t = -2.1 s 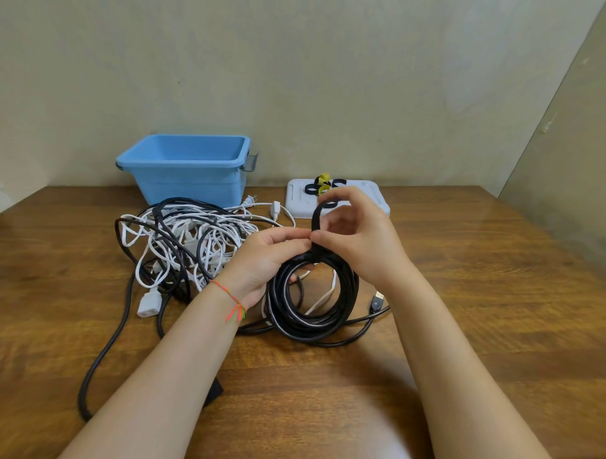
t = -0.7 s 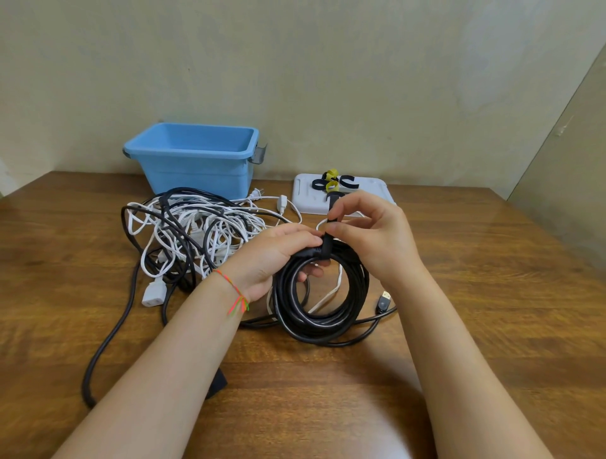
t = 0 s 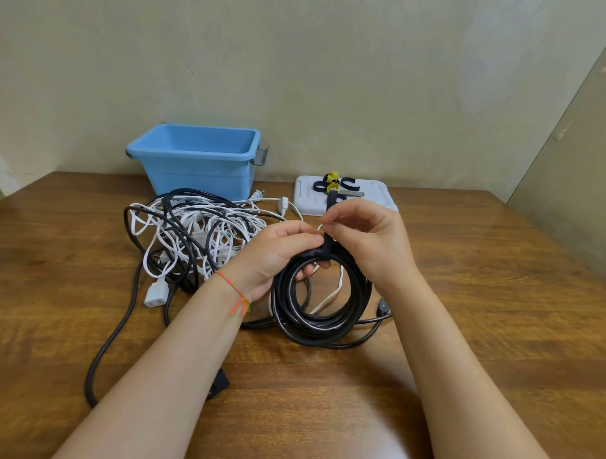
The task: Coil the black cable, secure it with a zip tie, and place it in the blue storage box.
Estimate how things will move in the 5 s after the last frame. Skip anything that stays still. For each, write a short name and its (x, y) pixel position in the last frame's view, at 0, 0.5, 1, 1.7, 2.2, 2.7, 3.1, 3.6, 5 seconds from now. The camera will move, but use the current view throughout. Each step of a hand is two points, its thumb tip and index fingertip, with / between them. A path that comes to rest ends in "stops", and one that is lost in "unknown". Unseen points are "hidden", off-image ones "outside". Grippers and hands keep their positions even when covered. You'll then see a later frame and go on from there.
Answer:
coiled black cable: (321, 294) (322, 299) (323, 297) (316, 296) (314, 297) (312, 296) (310, 294) (308, 297) (331, 271)
black cable tie strap: (328, 235) (329, 248) (329, 254) (320, 261) (313, 256) (308, 255) (308, 254) (304, 252) (333, 219)
left hand: (320, 239)/(325, 240) (331, 237)/(328, 245) (328, 237)/(331, 243) (320, 236)/(325, 250) (317, 240)/(318, 257) (315, 243)/(315, 256) (310, 240)/(313, 254) (306, 239)/(308, 254) (332, 205)/(330, 225)
right hand: (327, 226)/(324, 220) (324, 236)/(317, 225) (336, 228)/(319, 263) (340, 224)/(327, 254) (310, 265)/(320, 254) (316, 259)/(312, 253) (318, 257)/(314, 250) (307, 260)/(300, 262) (327, 228)/(335, 211)

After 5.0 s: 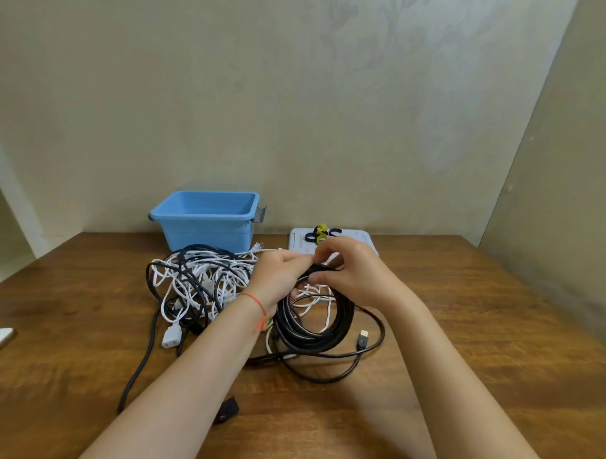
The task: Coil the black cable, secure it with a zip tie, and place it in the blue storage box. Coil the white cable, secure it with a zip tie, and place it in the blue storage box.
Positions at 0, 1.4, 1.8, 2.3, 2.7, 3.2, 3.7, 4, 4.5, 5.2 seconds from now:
coiled black cable: (314, 310) (270, 273) (254, 196) (215, 206) (203, 224) (199, 227) hidden hidden hidden hidden
black cable tie strap: (314, 269) (258, 236) hidden hidden hidden hidden hidden hidden hidden hidden
white cable with plug: hidden hidden hidden hidden hidden hidden hidden hidden (262, 242) (371, 221)
left hand: (314, 257)/(313, 273) (247, 218)/(251, 226) (208, 216)/(209, 205) (218, 246)/(218, 236) (185, 243)/(189, 241) (182, 239)/(185, 241) (190, 228)/(193, 207) (207, 231)/(218, 235) (230, 247)/(229, 258) (289, 285)/(282, 295)
right hand: (309, 276)/(315, 263) (269, 235)/(274, 227) (268, 180)/(274, 180) (231, 193)/(237, 193) (220, 209)/(224, 213) (227, 220)/(224, 220) (232, 201)/(232, 209) (226, 242)/(235, 249) (264, 206)/(261, 216) (418, 214)/(407, 207)

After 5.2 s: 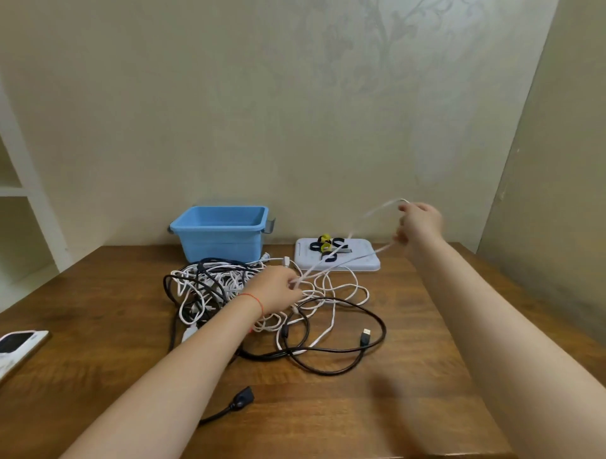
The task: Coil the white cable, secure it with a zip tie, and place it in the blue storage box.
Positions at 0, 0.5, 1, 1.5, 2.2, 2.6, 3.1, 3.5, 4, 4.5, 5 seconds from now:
white cable with plug: (369, 227) (368, 305) (374, 277) (415, 290) (377, 305) (400, 301) (378, 308) (400, 301) (372, 296) (367, 276) (361, 279)
left hand: (295, 287)/(290, 296) (331, 264)/(318, 272) (313, 292)/(302, 268) (311, 278)/(315, 270) (301, 295)/(301, 280) (291, 284)/(292, 284) (298, 293)/(294, 287) (286, 289)/(287, 284) (304, 285)/(302, 281) (268, 262)/(270, 280) (285, 293)/(297, 278)
right hand: (411, 220)/(401, 214) (359, 269)/(349, 257) (353, 252)/(368, 274) (404, 270)/(408, 278) (318, 276)/(327, 290) (376, 277)/(371, 275) (315, 281)/(315, 288) (374, 283)/(368, 270) (310, 289)/(311, 294) (358, 258)/(356, 269) (342, 271)/(340, 275)

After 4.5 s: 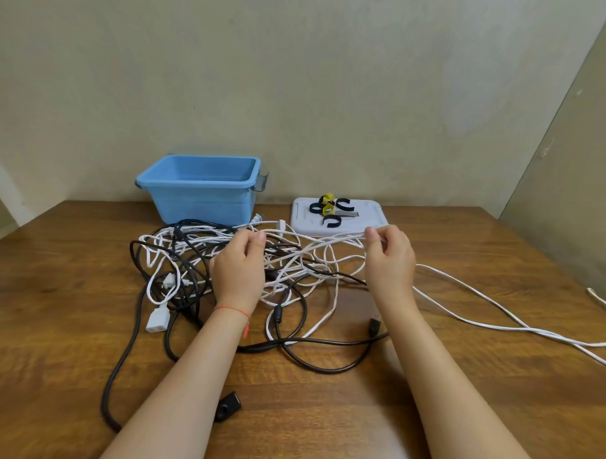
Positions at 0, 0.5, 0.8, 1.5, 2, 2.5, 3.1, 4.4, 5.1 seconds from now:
white cable with plug: (383, 252) (375, 254) (369, 256) (383, 248) (370, 253) (361, 255) (372, 235) (359, 230) (277, 238)
left hand: (257, 231)/(260, 253) (279, 269)/(294, 250) (313, 272)/(313, 281) (237, 231)/(235, 255) (326, 280)/(305, 291) (303, 257)/(291, 278) (286, 256)/(276, 271) (315, 258)/(313, 232) (207, 218)/(218, 203)
right hand: (373, 229)/(369, 242) (351, 243)/(348, 249) (348, 235)/(347, 239) (399, 227)/(392, 231) (364, 234)/(362, 236) (352, 260)/(345, 244) (389, 223)/(379, 231) (366, 225)/(356, 225) (339, 253)/(335, 254)

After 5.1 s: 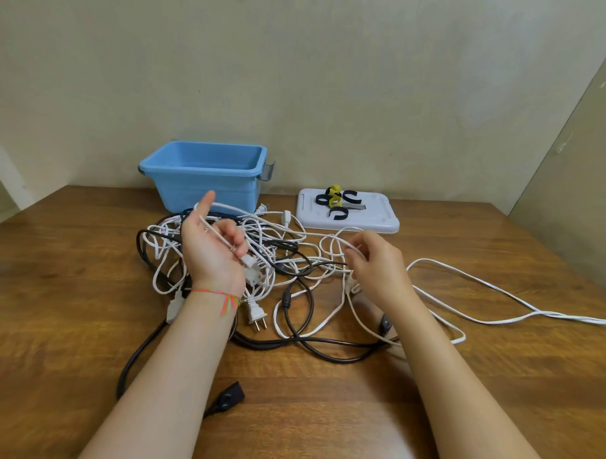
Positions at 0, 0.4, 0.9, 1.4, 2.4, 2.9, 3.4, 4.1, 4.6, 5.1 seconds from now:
white cable with plug: (284, 229) (309, 237) (313, 253) (289, 235) (309, 273) (315, 267) (317, 289) (317, 276) (318, 289) (320, 280)
left hand: (212, 206)/(224, 191) (315, 239)/(329, 242) (298, 227)/(306, 247) (247, 214)/(255, 220) (310, 236)/(297, 261) (298, 238)/(317, 251) (309, 260)/(315, 271) (303, 242)/(306, 254) (310, 250)/(311, 266) (325, 251)/(324, 269)
right hand: (347, 246)/(343, 246) (314, 279)/(305, 285) (348, 242)/(345, 253) (362, 252)/(365, 255) (323, 244)/(325, 263) (336, 265)/(328, 272) (311, 267)/(318, 263) (338, 252)/(336, 251) (349, 231)/(347, 238) (325, 247)/(324, 263)

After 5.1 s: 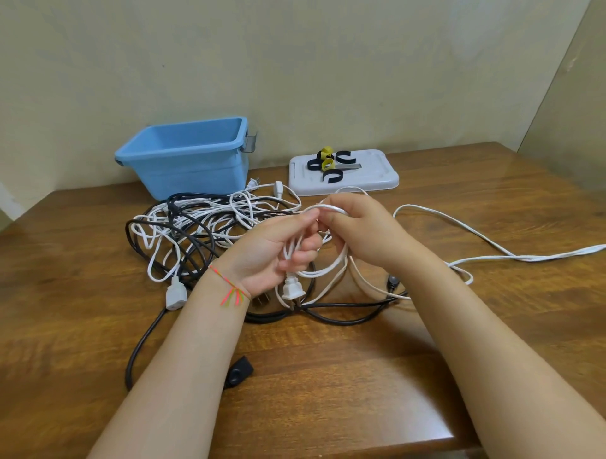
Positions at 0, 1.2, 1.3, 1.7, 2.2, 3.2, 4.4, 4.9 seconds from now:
white cable with plug: (315, 242) (297, 239) (300, 239) (315, 251) (279, 222) (319, 254) (258, 208) (286, 205)
left hand: (315, 211)/(317, 230) (284, 191)/(292, 217) (301, 201)/(305, 225) (303, 199)/(297, 231) (256, 182)/(266, 202) (331, 234)/(313, 244) (226, 177)/(238, 197) (304, 194)/(300, 217)
right hand: (317, 207)/(318, 225) (317, 244)/(300, 235) (319, 234)/(307, 226) (320, 206)/(326, 212) (316, 242)/(325, 245) (322, 193)/(355, 223) (324, 227)/(314, 227) (315, 250)/(303, 243)

